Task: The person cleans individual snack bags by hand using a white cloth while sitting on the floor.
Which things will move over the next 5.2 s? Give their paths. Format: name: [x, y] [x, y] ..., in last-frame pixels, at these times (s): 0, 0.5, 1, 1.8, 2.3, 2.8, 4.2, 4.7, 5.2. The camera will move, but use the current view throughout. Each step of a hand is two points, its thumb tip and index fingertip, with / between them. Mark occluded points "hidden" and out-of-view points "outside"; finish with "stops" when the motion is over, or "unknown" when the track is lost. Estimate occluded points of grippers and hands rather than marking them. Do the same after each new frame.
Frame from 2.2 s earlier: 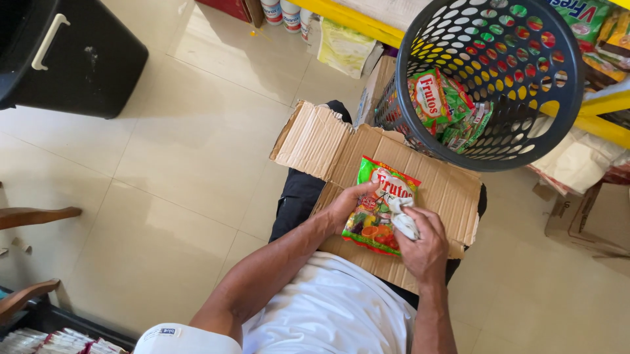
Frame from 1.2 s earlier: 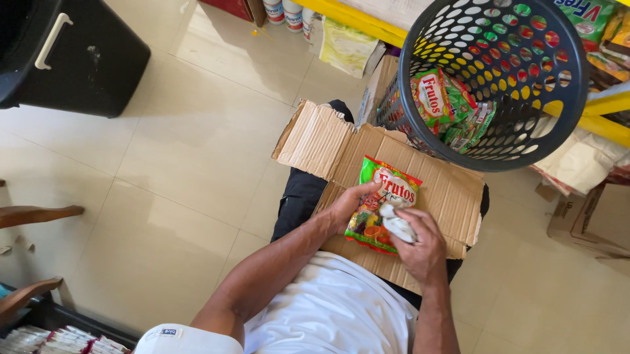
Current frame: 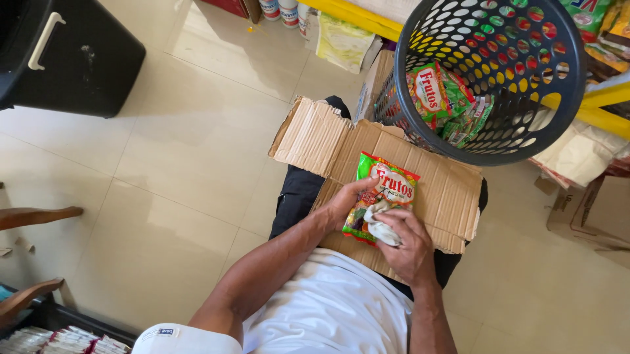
white cloth: [380, 223] [389, 213] [401, 196] [399, 196] [402, 198] [413, 194] [405, 197] [400, 200] [406, 198]
right hand: [374, 235]/[373, 216] [380, 222]/[388, 205] [395, 203]/[406, 185] [391, 204]/[401, 190] [394, 205]/[406, 192] [404, 200]/[417, 187] [397, 201]/[410, 189] [394, 206]/[404, 193] [399, 202]/[410, 190]

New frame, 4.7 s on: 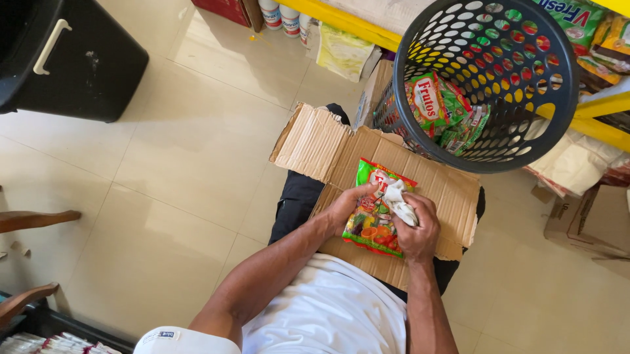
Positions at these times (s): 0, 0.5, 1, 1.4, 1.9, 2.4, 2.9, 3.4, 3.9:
white cloth: [399, 203] [405, 201] [406, 200] [404, 199] [413, 205] [417, 199] [413, 195] [403, 202] [416, 197]
left hand: [375, 184]/[386, 198] [377, 184]/[388, 198] [376, 184]/[388, 198] [377, 183]/[388, 197] [386, 187]/[399, 201] [386, 184]/[398, 199] [385, 180]/[392, 197] stops
right hand: [393, 208]/[403, 196] [398, 204]/[409, 192] [399, 203]/[410, 193] [394, 204]/[407, 192] [401, 210]/[415, 200] [405, 206]/[421, 196] [402, 202]/[416, 189] [398, 207]/[405, 195] [408, 202]/[419, 191]

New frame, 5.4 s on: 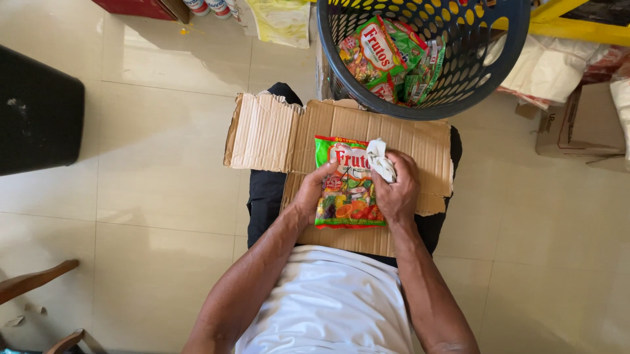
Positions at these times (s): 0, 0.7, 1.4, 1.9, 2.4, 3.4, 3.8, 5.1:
white cloth: [380, 160] [360, 171] [368, 165] [364, 170] [380, 161] [374, 163] [375, 163] [366, 169]
right hand: [373, 170]/[382, 154] [358, 179]/[360, 166] [368, 170]/[371, 159] [361, 175]/[363, 162] [373, 169]/[382, 153] [368, 170]/[374, 158] [370, 170]/[376, 156] [361, 176]/[363, 163]

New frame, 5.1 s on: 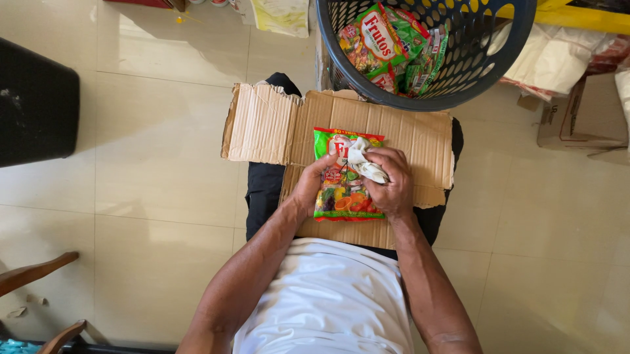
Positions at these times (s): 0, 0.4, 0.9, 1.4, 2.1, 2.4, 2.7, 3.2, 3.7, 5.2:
white cloth: [366, 161] [368, 157] [366, 160] [367, 158] [365, 161] [371, 157] [369, 157] [367, 157] [368, 156] [353, 179]
right hand: [361, 169]/[364, 155] [368, 162]/[371, 151] [363, 167]/[365, 155] [366, 163]/[369, 151] [365, 165]/[365, 155] [367, 163]/[371, 151] [363, 164]/[371, 151] [361, 164]/[369, 151] [362, 165]/[370, 150] [350, 188]/[348, 171]

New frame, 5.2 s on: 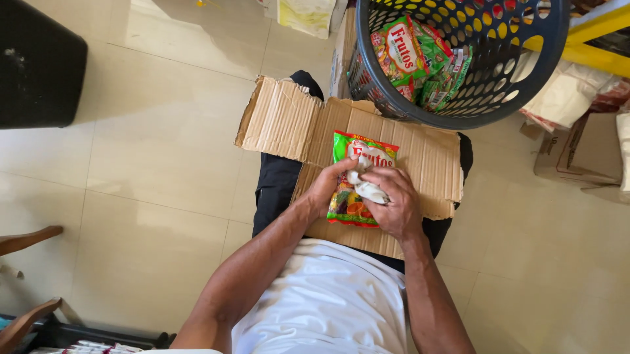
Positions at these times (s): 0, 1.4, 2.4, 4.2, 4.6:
white cloth: [366, 184] [395, 172] [377, 185] [377, 172] [386, 178]
left hand: [355, 156]/[368, 169] [360, 156]/[371, 170] [356, 155]/[367, 171] [355, 171]/[369, 170] [359, 170]/[375, 174]
right hand: [361, 193]/[362, 176] [391, 181]/[396, 165] [375, 199]/[372, 179] [377, 186]/[380, 172] [381, 193]/[387, 170]

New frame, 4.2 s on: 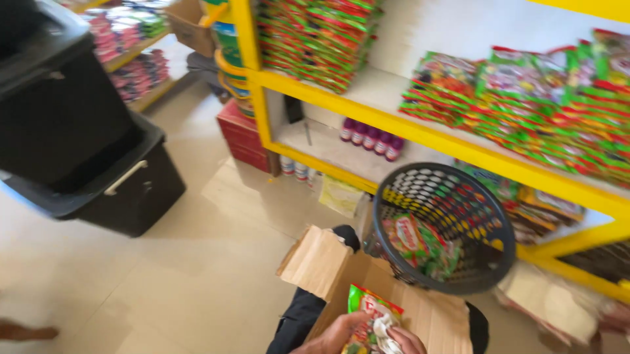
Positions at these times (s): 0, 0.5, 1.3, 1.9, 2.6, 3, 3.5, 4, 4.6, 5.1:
green Frutos candy bag: [370, 323] [375, 335] [380, 332] [380, 330] [383, 329] [380, 333] [379, 330] [379, 332] [370, 318] [370, 317]
white cloth: [386, 334] [393, 328] [407, 324] [400, 322] [410, 316] [407, 310] [390, 327] [367, 316] [398, 319] [363, 344]
left hand: [367, 317]/[379, 320] [370, 315]/[384, 324] [376, 327]/[382, 326] [372, 303]/[389, 315] [373, 300]/[392, 316] [362, 298]/[387, 311] [358, 294]/[385, 308] [355, 290]/[385, 310] [341, 276]/[375, 293] [337, 277]/[372, 290]
right hand: [385, 351]/[389, 335] [388, 343]/[395, 320] [401, 330]/[407, 319] [392, 329]/[400, 314] [402, 325]/[410, 306] [399, 319]/[407, 298] [383, 343]/[389, 320] [360, 325]/[364, 307] [391, 332]/[397, 310] outside/[356, 337]

